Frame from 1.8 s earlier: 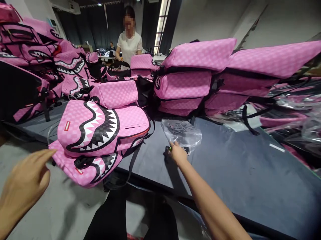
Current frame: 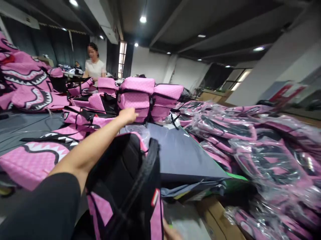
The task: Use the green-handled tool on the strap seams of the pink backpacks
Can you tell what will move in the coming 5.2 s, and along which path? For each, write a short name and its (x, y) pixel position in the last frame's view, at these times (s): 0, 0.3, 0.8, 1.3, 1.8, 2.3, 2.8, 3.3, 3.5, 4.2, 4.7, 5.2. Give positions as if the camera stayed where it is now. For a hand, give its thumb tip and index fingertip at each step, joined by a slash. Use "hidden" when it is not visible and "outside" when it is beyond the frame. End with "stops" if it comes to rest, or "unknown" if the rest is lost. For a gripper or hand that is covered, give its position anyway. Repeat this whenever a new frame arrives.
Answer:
green-handled tool: hidden (187, 198) (159, 165) (156, 175) (154, 176) (156, 163) (154, 162) (153, 161) (153, 162) (154, 161) (155, 161) (166, 160)
pink shark backpack: (125, 190) (129, 180) (129, 161) (131, 156) (128, 152) (125, 148) (124, 148) (124, 146) (124, 145) (124, 145) (125, 146) (140, 141)
left hand: (142, 115)/(138, 118) (137, 167)/(140, 156) (139, 153)/(141, 149) (151, 153)/(143, 150) (143, 145)/(137, 141) (142, 159)/(140, 157) (142, 159)/(139, 157) (142, 160)/(140, 157) (142, 160)/(139, 158) (142, 160)/(139, 158) (142, 159)/(139, 156) (149, 160)/(143, 154)
right hand: (158, 211)/(163, 228) (182, 178)/(170, 175) (159, 163)/(158, 158) (167, 178)/(157, 168) (155, 174)/(150, 170) (149, 157)/(149, 161) (148, 157)/(147, 160) (147, 156)/(146, 161) (147, 156)/(146, 161) (147, 156)/(146, 160) (147, 156)/(147, 160) (157, 157)/(162, 147)

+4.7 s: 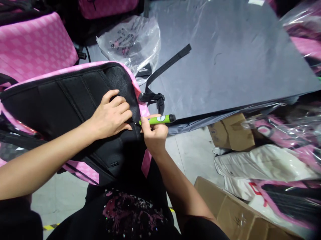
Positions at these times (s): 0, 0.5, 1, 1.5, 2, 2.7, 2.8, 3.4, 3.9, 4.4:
green-handled tool: (159, 120) (209, 217) (130, 152) (123, 158) (117, 140) (107, 137) (107, 137) (102, 138) stops
pink shark backpack: (80, 120) (58, 145) (116, 163) (112, 163) (111, 161) (103, 155) (103, 156) (99, 154) stops
left hand: (133, 124)/(126, 117) (135, 170)/(113, 151) (105, 138)/(104, 133) (106, 129)/(97, 90) (101, 129)/(103, 98) (95, 125)/(96, 99) (95, 124)/(96, 99) (91, 122)/(97, 100) stops
right hand: (141, 116)/(143, 122) (158, 181)/(187, 155) (120, 141)/(108, 133) (112, 152)/(104, 145) (106, 142)/(106, 136) (103, 140)/(96, 137) (103, 141)/(95, 138) (97, 140)/(92, 138) (96, 140)/(95, 137) (94, 135)/(97, 137)

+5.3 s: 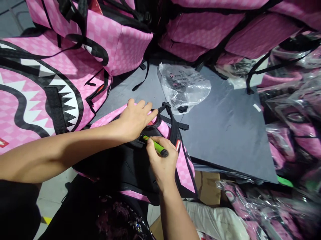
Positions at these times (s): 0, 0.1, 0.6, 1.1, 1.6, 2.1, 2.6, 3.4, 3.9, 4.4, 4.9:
green-handled tool: (156, 145) (155, 145) (156, 146) (139, 144) (139, 144) (127, 139) (128, 140) (126, 138) (128, 139) (129, 140) (204, 143)
pink shark backpack: (134, 157) (134, 157) (137, 160) (147, 163) (148, 165) (142, 164) (135, 160) (132, 159) (132, 159) (132, 159) (128, 151)
left hand: (141, 124)/(156, 110) (141, 123)/(156, 110) (132, 131)/(154, 108) (117, 132)/(143, 100) (114, 128)/(142, 104) (110, 124)/(137, 99) (111, 122)/(137, 101) stops
right hand: (149, 140)/(146, 141) (149, 140)/(146, 141) (149, 140)/(146, 141) (132, 140)/(130, 138) (131, 141)/(130, 138) (121, 139)/(120, 134) (122, 139)/(120, 133) (120, 138)/(118, 133) (121, 137)/(119, 132) (121, 137)/(119, 132) (185, 126)/(174, 120)

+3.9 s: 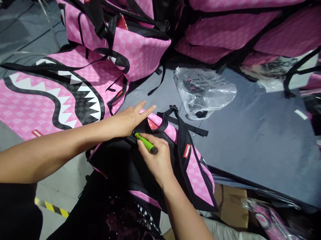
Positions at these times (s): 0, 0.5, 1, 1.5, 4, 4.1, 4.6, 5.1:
green-handled tool: (146, 143) (147, 144) (233, 154) hidden (210, 208) outside outside outside
pink shark backpack: (149, 163) (149, 163) (145, 155) (152, 156) (151, 178) (163, 184) (225, 223) outside
clear plastic bag of small parts: (204, 92) (204, 92) (204, 92) (201, 94) (216, 96) stops
left hand: (130, 124)/(155, 107) (130, 124)/(155, 107) (130, 124)/(154, 107) (131, 124)/(155, 107) (136, 151)/(131, 136) (155, 168)/(148, 145) (260, 231)/(238, 192) (317, 145)/(316, 130)
right hand: (139, 141)/(138, 136) (139, 140)/(137, 135) (209, 134)/(196, 127) (190, 120)/(187, 119) (209, 207)/(207, 199) (240, 235)/(242, 216) outside outside

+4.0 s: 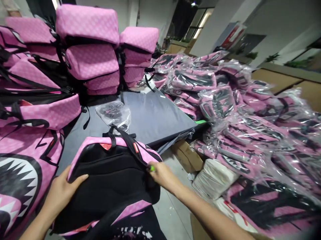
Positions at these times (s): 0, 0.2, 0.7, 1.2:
green-handled tool: (152, 168) (181, 165) (205, 182) (205, 142)
pink shark backpack: (110, 183) (120, 179) (151, 167) (205, 108)
left hand: (86, 174)/(80, 167) (99, 171)/(93, 162) (139, 155)/(132, 147) (142, 114)/(142, 109)
right hand: (150, 167)/(149, 164) (171, 168)/(170, 158) (198, 177)/(200, 184) (201, 140)/(205, 140)

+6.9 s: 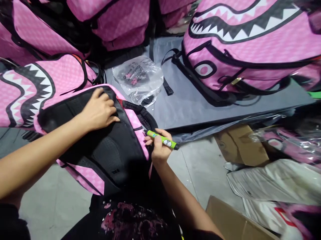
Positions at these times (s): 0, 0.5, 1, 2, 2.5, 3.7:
green-handled tool: (161, 139) (147, 131) (146, 130) (148, 130) (133, 169) (140, 155)
pink shark backpack: (98, 137) (91, 136) (89, 135) (91, 134) (69, 133) (124, 157)
left hand: (123, 122)/(114, 114) (128, 134)/(125, 132) (129, 133)/(125, 132) (129, 133)/(125, 131) (121, 150)/(103, 136) (123, 137)/(134, 106)
right hand: (153, 135)/(154, 131) (134, 127)/(137, 130) (134, 127)/(136, 131) (134, 127)/(137, 131) (122, 151)/(115, 136) (130, 151)/(130, 141)

